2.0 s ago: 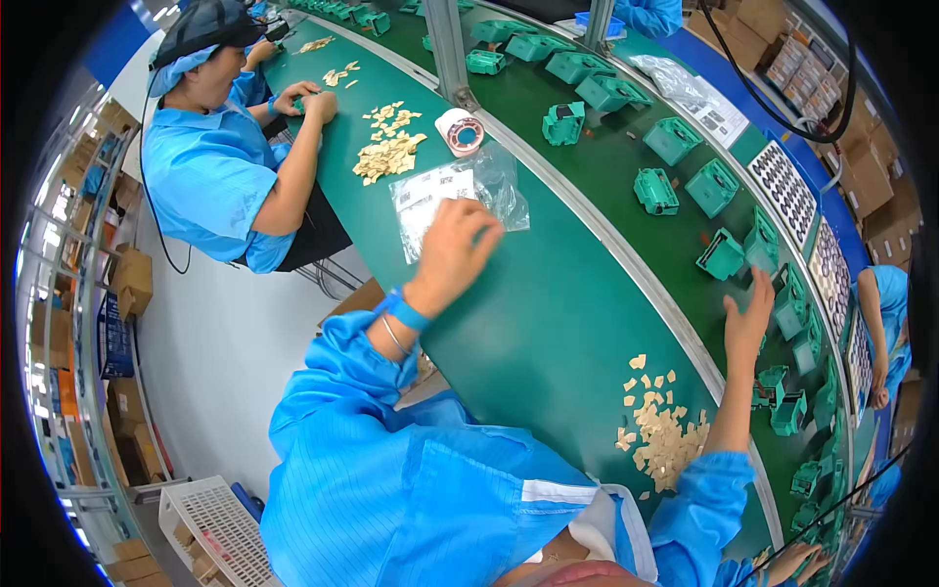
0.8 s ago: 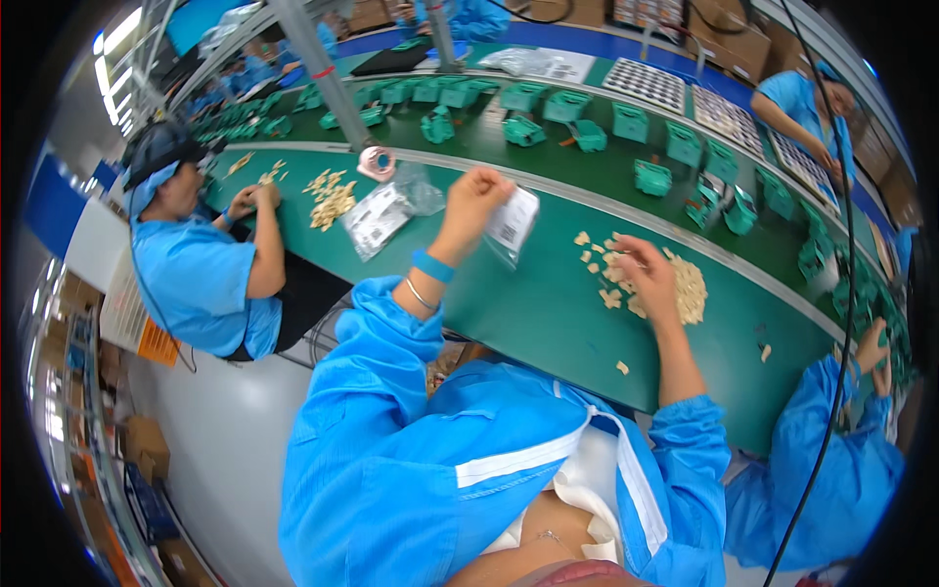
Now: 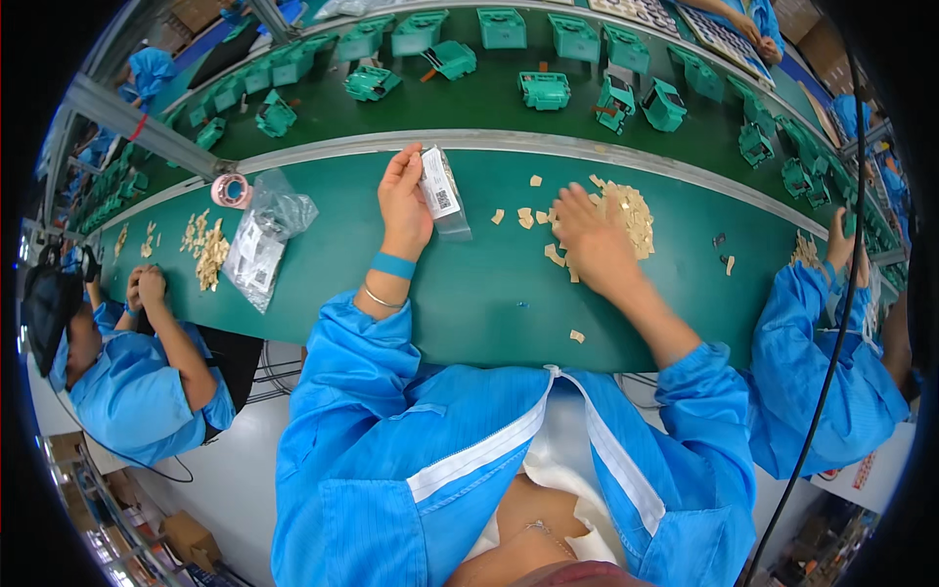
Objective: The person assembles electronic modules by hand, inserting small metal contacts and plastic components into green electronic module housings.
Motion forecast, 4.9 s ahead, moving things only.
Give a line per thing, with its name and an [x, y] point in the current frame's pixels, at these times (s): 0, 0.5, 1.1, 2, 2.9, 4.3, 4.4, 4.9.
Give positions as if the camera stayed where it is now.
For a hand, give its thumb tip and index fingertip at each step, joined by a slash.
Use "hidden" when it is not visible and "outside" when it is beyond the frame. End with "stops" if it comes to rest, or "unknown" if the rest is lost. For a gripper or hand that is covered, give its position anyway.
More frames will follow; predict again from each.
small clear zip bag with white label: [443, 192] [442, 194] [571, 307] [489, 209] [517, 195] [508, 233] [499, 213] [490, 214]
bunch of black flex strips with beige backing: hidden hidden hidden hidden hidden hidden [506, 224] [465, 232]
left hand: [414, 156]/[419, 145] [420, 161]/[427, 150] [631, 275]/[642, 267] [470, 161]/[490, 157] [509, 241]/[503, 216] [502, 243]/[499, 244] [481, 228]/[478, 227] [503, 278]/[449, 162]
right hand: [565, 229]/[564, 197] [566, 315]/[547, 292] [713, 192]/[695, 178] [540, 234]/[546, 196] [521, 215]/[507, 207] [522, 239]/[523, 247] [527, 241]/[528, 248] [538, 213]/[532, 226]

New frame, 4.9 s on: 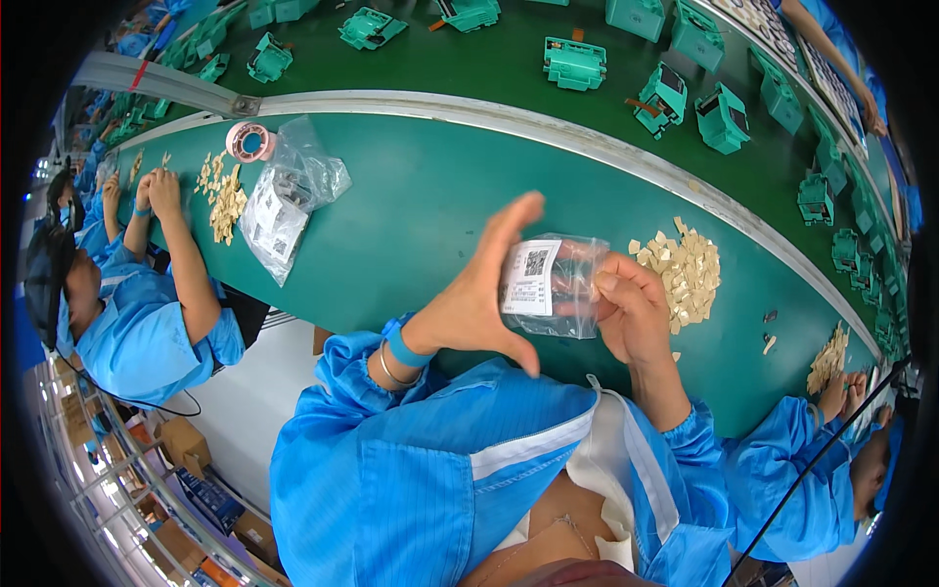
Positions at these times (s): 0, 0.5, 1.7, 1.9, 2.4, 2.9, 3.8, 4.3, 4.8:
small clear zip bag with white label: [553, 285] [534, 277] [527, 243] [534, 246] [530, 242] [488, 214] [509, 215] [503, 222] [497, 230]
bunch of black flex strips with beige backing: [516, 279] hidden [524, 244] [532, 248] [529, 243] [495, 248] [498, 235] [494, 239] [496, 251]
left hand: [546, 341]/[515, 188] [517, 290]/[519, 234] [557, 287]/[545, 203] [559, 286]/[544, 205] [563, 274]/[530, 191] [453, 172]/[474, 168] [445, 181]/[499, 194] [449, 192]/[480, 202] [470, 197]/[472, 200]
right hand: [602, 273]/[592, 290] [569, 280]/[565, 279] [505, 268]/[521, 205] [511, 275]/[527, 208] [551, 297]/[593, 194] [554, 262]/[546, 244] [541, 237]/[532, 206] [530, 245]/[530, 233] [528, 281]/[513, 235]

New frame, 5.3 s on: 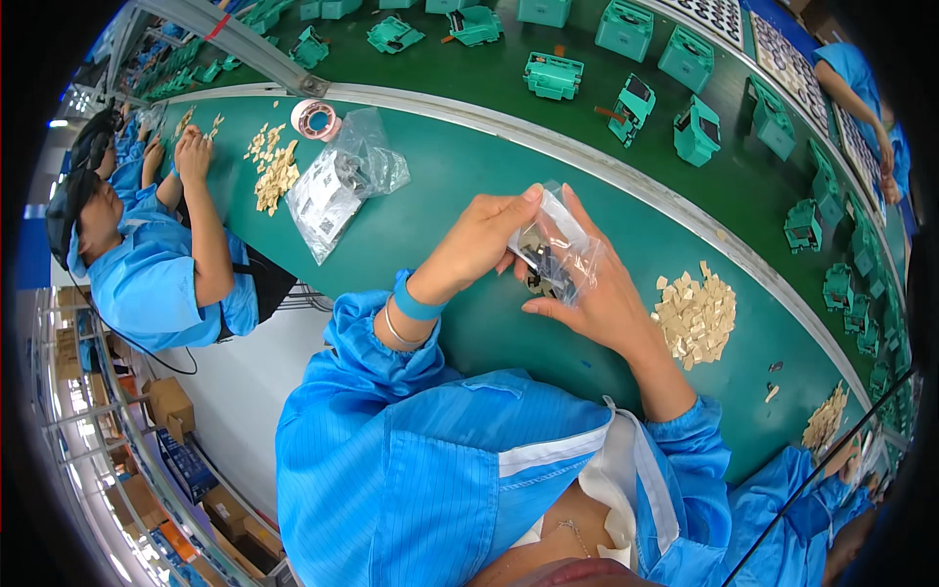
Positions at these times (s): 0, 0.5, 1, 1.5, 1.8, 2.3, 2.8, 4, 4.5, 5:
small clear zip bag with white label: [556, 244] [558, 247] [561, 243] [559, 236] [558, 236] [560, 233] [331, 300] hidden hidden hidden
bunch of black flex strips with beige backing: [546, 266] [549, 269] [554, 274] [554, 276] [554, 281] [613, 289] stops
left hand: [536, 190]/[547, 238] [543, 195]/[548, 241] [551, 192]/[547, 236] [550, 191]/[530, 208] [555, 193]/[528, 211] [554, 190]/[521, 207] [285, 257]/[310, 250] [307, 356]/[325, 358] [586, 272]/[594, 255] [602, 259]/[595, 261]
right hand: [529, 309]/[533, 220] [538, 301]/[542, 228] [545, 297]/[543, 240] [562, 310]/[561, 270] [567, 298]/[558, 254] [570, 306]/[563, 278] [602, 305]/[607, 279] [659, 279]/[661, 270] [657, 300]/[659, 295] [626, 302]/[627, 290]

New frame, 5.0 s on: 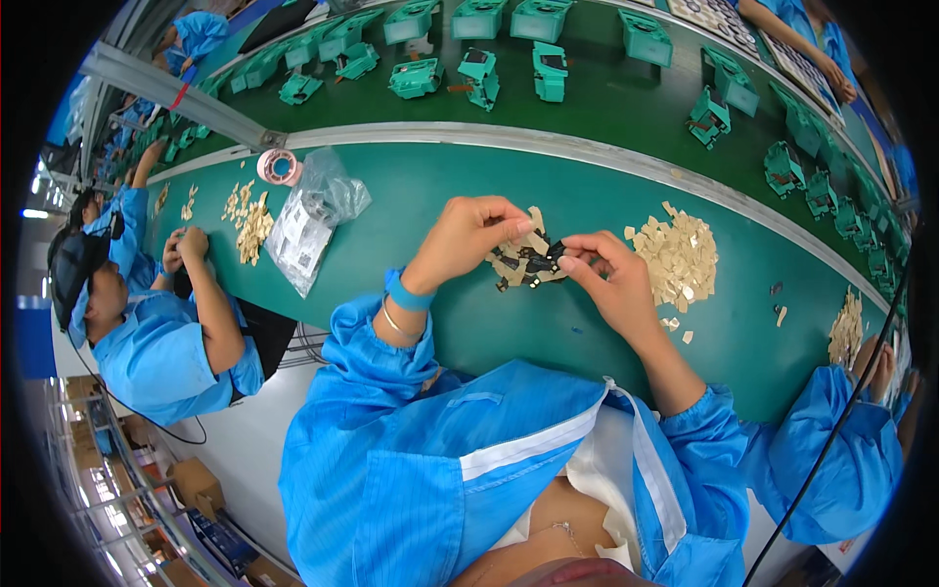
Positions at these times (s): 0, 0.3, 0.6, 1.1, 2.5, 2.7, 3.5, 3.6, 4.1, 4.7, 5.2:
small black flex strip with metal contact: [552, 251] [590, 237] [629, 254] [624, 269] [617, 279] [618, 279] hidden hidden hidden [668, 269] [678, 274]
green plastic module housing: [709, 117] [709, 117] [709, 117] [709, 117] [709, 117] [709, 117] [709, 117] [709, 117] [679, 221] [643, 227] [653, 226]
left hand: [527, 225]/[523, 230] [581, 238]/[587, 225] [618, 256]/[626, 244] [614, 271]/[619, 264] [612, 262]/[617, 272] [610, 268]/[617, 271] [625, 280]/[626, 273] [621, 286]/[621, 276] [634, 256]/[611, 196] [627, 264]/[605, 218] [633, 267]/[609, 215]
right hand: [564, 259]/[563, 248] [602, 249]/[594, 247] [631, 256]/[631, 248] [634, 267]/[634, 262] [637, 286]/[636, 273] [637, 288]/[635, 274] [708, 188]/[746, 164] [684, 142]/[740, 121] [682, 185]/[662, 149] [678, 272]/[689, 264] [669, 280]/[683, 266]

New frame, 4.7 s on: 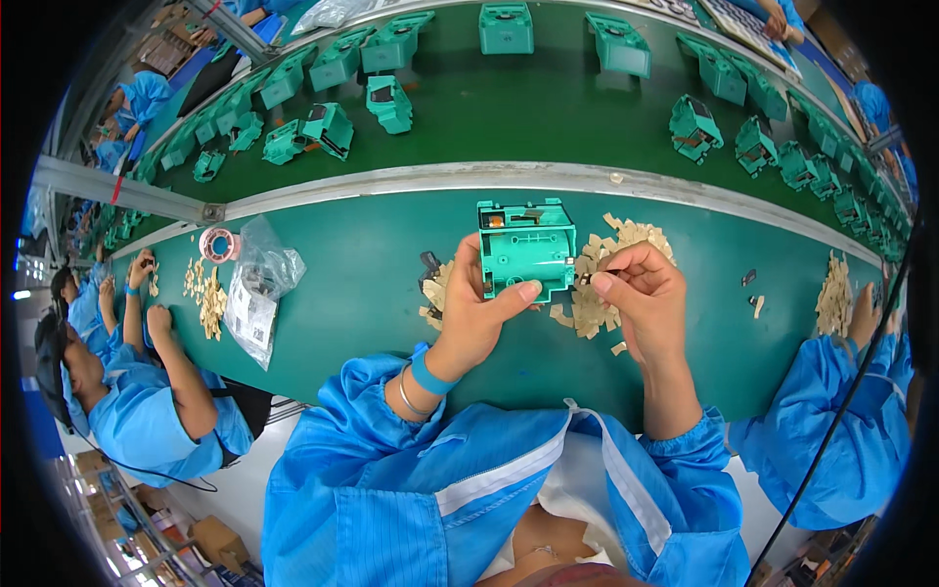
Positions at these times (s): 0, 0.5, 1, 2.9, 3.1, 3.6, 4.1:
small black flex strip with metal contact: [585, 279] [598, 282] [599, 281] [573, 293] stops
green plastic module housing: [525, 251] [544, 243] [557, 246] [586, 253] [587, 252] [602, 248] [579, 244]
left hand: [533, 284]/[507, 235] [542, 286]/[510, 231] [551, 292]/[519, 236] [523, 279]/[547, 256] stops
right hand: [598, 279]/[611, 268] [589, 290]/[604, 271] [587, 289]/[603, 271] [590, 291]/[598, 284] [588, 291]/[598, 282] [586, 293]/[599, 281] [581, 295]/[608, 255]

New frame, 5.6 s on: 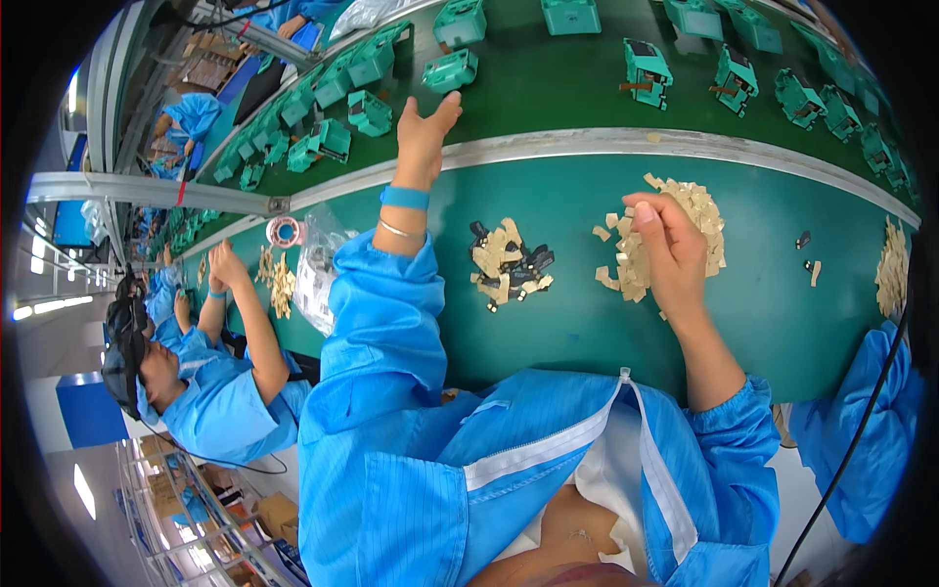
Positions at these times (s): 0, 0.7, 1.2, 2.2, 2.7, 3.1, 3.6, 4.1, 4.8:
small black flex strip with metal contact: hidden hidden [534, 248] [571, 252] [574, 264] [558, 264] [562, 262] [580, 262] [586, 247]
left hand: [450, 96]/[437, 95] [503, 242]/[502, 236] [528, 241]/[528, 237] [541, 264]/[541, 230] [556, 257]/[555, 250] [538, 257]/[540, 245] [534, 259]/[546, 241] [563, 261]/[566, 245] [569, 254]/[574, 245]
right hand: [641, 206]/[629, 204] [614, 231]/[615, 230] [580, 261]/[583, 251] [590, 242]/[586, 243] [586, 260]/[580, 262] [572, 265]/[565, 273] [578, 246]/[571, 251] [584, 268]/[587, 267] [600, 271]/[611, 265]

